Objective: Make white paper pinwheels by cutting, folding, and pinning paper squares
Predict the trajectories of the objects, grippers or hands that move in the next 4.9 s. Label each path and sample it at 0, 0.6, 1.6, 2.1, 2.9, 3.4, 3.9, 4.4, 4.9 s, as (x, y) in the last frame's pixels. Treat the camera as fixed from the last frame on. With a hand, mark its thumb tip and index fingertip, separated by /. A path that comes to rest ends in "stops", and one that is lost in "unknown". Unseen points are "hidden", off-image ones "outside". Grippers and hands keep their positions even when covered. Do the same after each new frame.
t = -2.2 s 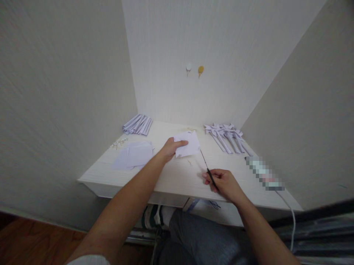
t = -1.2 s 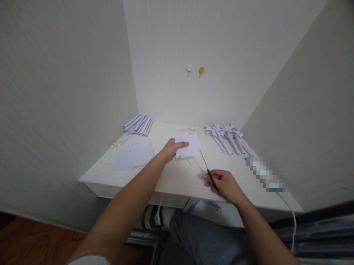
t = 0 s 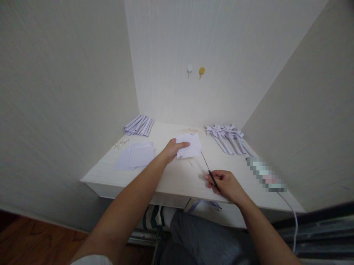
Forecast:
white paper square with diagonal cuts: (188, 146) (195, 173) (201, 158) (191, 145) (190, 144) (189, 144) (190, 144) (189, 143) (192, 148)
black-handled scissors: (210, 172) (218, 163) (223, 164) (210, 168) (208, 171) (208, 171) (208, 171) (209, 167) (213, 163)
left hand: (192, 145)/(190, 142) (198, 175)/(199, 171) (203, 161)/(201, 157) (194, 146)/(192, 143) (193, 145)/(192, 141) (193, 145)/(192, 141) (193, 144)/(192, 141) (192, 144)/(190, 140) (194, 149)/(192, 147)
right hand: (202, 177)/(209, 184) (206, 170)/(209, 170) (211, 163)/(214, 165) (201, 171)/(203, 176) (199, 174)/(205, 181) (199, 174)/(205, 182) (199, 174)/(205, 182) (201, 175)/(203, 174) (209, 170)/(207, 167)

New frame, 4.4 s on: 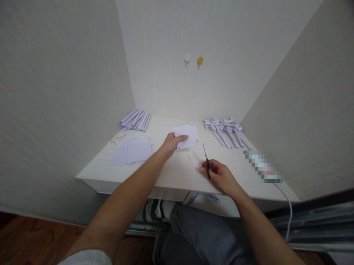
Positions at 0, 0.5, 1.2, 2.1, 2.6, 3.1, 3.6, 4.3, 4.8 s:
white paper square with diagonal cuts: (186, 137) (190, 142) (193, 145) (196, 155) (196, 155) (193, 147) (186, 137) stops
black-handled scissors: (207, 160) (212, 157) (214, 156) (220, 156) (217, 155) (213, 155) (207, 166) stops
left hand: (190, 137)/(188, 134) (192, 142)/(190, 141) (193, 146)/(191, 145) (194, 156)/(193, 152) (196, 154)/(196, 150) (194, 148)/(193, 145) (189, 137)/(188, 135) stops
right hand: (199, 168)/(201, 168) (207, 163)/(205, 160) (208, 161)/(208, 158) (209, 160)/(213, 157) (206, 159)/(210, 158) (205, 158)/(204, 165) (200, 171)/(203, 178) stops

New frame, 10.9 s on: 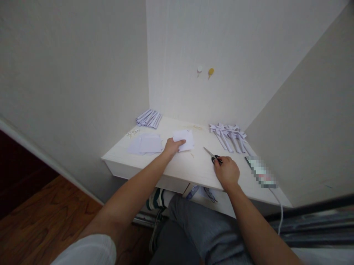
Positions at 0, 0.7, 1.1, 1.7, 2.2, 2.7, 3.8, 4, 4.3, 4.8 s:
white paper square with diagonal cuts: hidden (170, 148) (182, 155) (212, 166) (218, 164) (220, 175) (221, 179) (221, 181) (222, 189) (225, 194)
black-handled scissors: (213, 157) (225, 152) stops
small white pin: (192, 155) (193, 153) (219, 147) (223, 148) (228, 151) (218, 159) (224, 154) (229, 158) (231, 164) (232, 165)
right hand: (217, 159)/(218, 159) (193, 154)/(196, 152) (223, 143)/(221, 142) (229, 150)/(227, 150) (235, 154)/(231, 157) (228, 162)/(226, 166) (238, 159)/(228, 156) (243, 161)/(236, 158) (243, 164)/(242, 165) (243, 165)/(244, 167)

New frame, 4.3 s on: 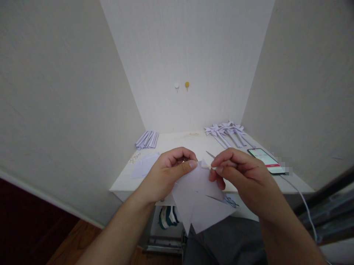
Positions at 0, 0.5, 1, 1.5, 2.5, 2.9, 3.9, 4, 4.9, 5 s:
white paper square with diagonal cuts: (199, 195) (200, 199) (200, 205) (199, 204) (194, 197) (195, 194) (195, 180) (195, 179) (192, 184) (192, 187)
small white pin: (211, 168) (211, 168) (208, 168) (204, 171) (199, 171) (197, 170) (198, 161) (200, 159) (197, 162) (196, 163)
left hand: (200, 162)/(194, 164) (202, 165)/(197, 166) (203, 168)/(199, 169) (202, 168)/(197, 170) (189, 173)/(195, 171) (188, 172)/(192, 172) (193, 165)/(192, 160) (193, 165)/(189, 158) (187, 167)/(187, 163) (187, 167)/(187, 163)
right hand: (215, 166)/(213, 168) (215, 166)/(214, 169) (211, 166)/(213, 169) (206, 167)/(207, 170) (202, 171)/(201, 172) (201, 169)/(198, 171) (200, 163)/(205, 163) (202, 161)/(206, 162) (198, 164)/(201, 165) (198, 166)/(200, 166)

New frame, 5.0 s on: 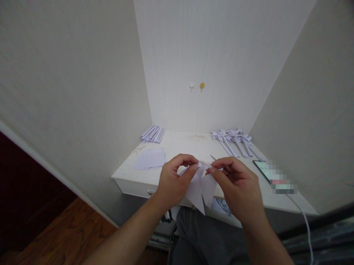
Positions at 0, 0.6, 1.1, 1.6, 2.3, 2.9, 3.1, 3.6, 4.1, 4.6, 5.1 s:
white paper square with diagonal cuts: (200, 187) (192, 197) (192, 201) (192, 202) (191, 202) (205, 207) (216, 212) (221, 211) (218, 210) (212, 204) (211, 208)
small white pin: (208, 164) (208, 174) (210, 176) (209, 176) (209, 176) (229, 176) (240, 172) (239, 173) (233, 174) (229, 174) (230, 175)
left hand: (197, 166)/(198, 163) (195, 170)/(194, 169) (196, 172)/(192, 170) (194, 172)/(191, 169) (192, 170)/(195, 172) (217, 174)/(216, 171) (227, 175)/(229, 174) (229, 178)/(229, 175) (226, 176)/(227, 173) (221, 173)/(225, 174) (220, 171)/(225, 175)
right hand: (209, 168)/(212, 168) (212, 178)/(209, 179) (214, 180)/(210, 180) (214, 180)/(212, 180) (214, 181)/(211, 182) (225, 177)/(230, 177) (234, 177)/(239, 178) (235, 178)/(239, 178) (232, 177)/(236, 178) (230, 178)/(232, 178) (230, 180)/(233, 179)

